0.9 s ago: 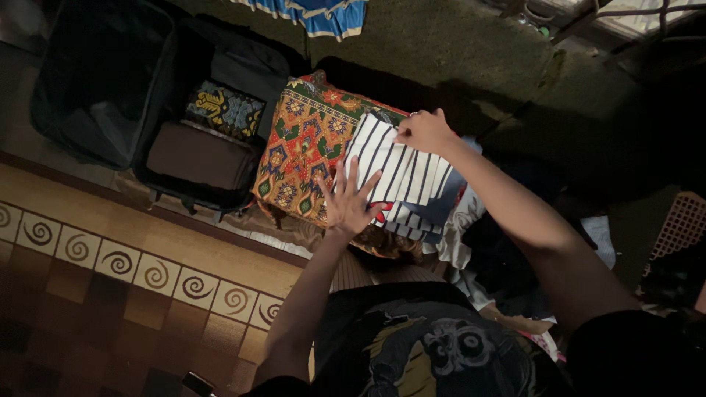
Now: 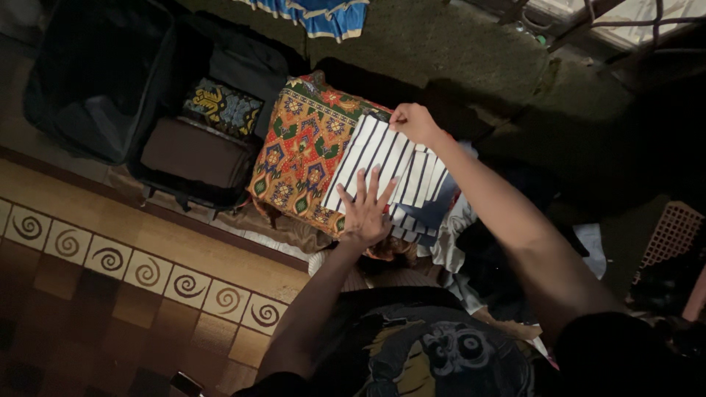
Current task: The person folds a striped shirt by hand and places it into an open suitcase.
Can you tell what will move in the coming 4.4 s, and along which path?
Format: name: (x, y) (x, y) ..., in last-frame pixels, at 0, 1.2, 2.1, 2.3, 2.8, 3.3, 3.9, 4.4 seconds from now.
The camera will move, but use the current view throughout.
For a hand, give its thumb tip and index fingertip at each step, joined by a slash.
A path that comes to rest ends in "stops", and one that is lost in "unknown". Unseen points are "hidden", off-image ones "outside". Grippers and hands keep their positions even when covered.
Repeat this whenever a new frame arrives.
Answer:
white shirt with dark stripes: (393, 176) (389, 186) (388, 184) (393, 190) (389, 184) (394, 184) (358, 165) (357, 159)
left hand: (389, 221)/(392, 177) (393, 231)/(388, 191) (399, 228)/(389, 191) (385, 205)/(379, 176) (383, 198)/(363, 167) (352, 205)/(330, 197) (317, 184)/(306, 173) (322, 183)/(306, 169)
right hand: (390, 129)/(393, 124) (368, 129)/(371, 122) (372, 119)/(371, 112) (371, 140)/(358, 130) (375, 147)/(362, 125) (385, 141)/(382, 117) (353, 131)/(345, 112) (362, 122)/(348, 109)

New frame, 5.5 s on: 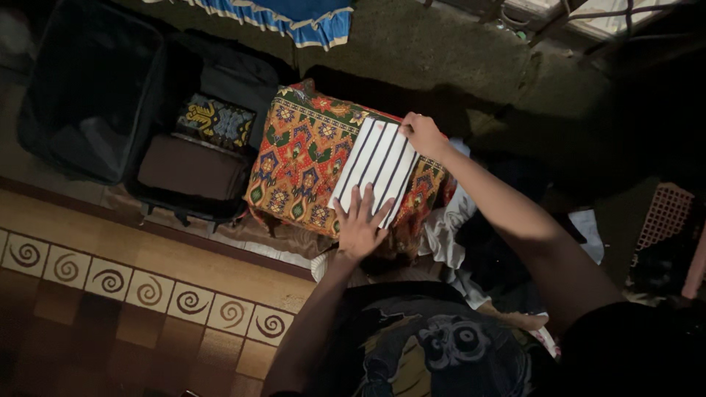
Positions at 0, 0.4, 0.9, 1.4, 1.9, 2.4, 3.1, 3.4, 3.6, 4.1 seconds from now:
white shirt with dark stripes: (375, 171) (381, 177) (377, 183) (376, 175) (372, 168) (360, 156) (357, 162) (347, 161) (320, 155) (242, 136)
left hand: (390, 223)/(392, 195) (388, 211)/(379, 182) (398, 221)/(369, 188) (365, 226)/(347, 226) (344, 196)/(354, 197) (301, 164)/(301, 161) (296, 155)/(299, 158) (291, 144)/(296, 151) (262, 138)/(267, 148) (190, 122)/(185, 104)
right hand: (401, 128)/(404, 128) (373, 166)/(361, 149) (377, 156)/(365, 138) (397, 122)/(402, 127) (384, 129)/(392, 126) (404, 145)/(406, 121) (398, 142)/(388, 141) (384, 141)/(374, 141) (359, 135)/(350, 137) (279, 131)/(280, 129)

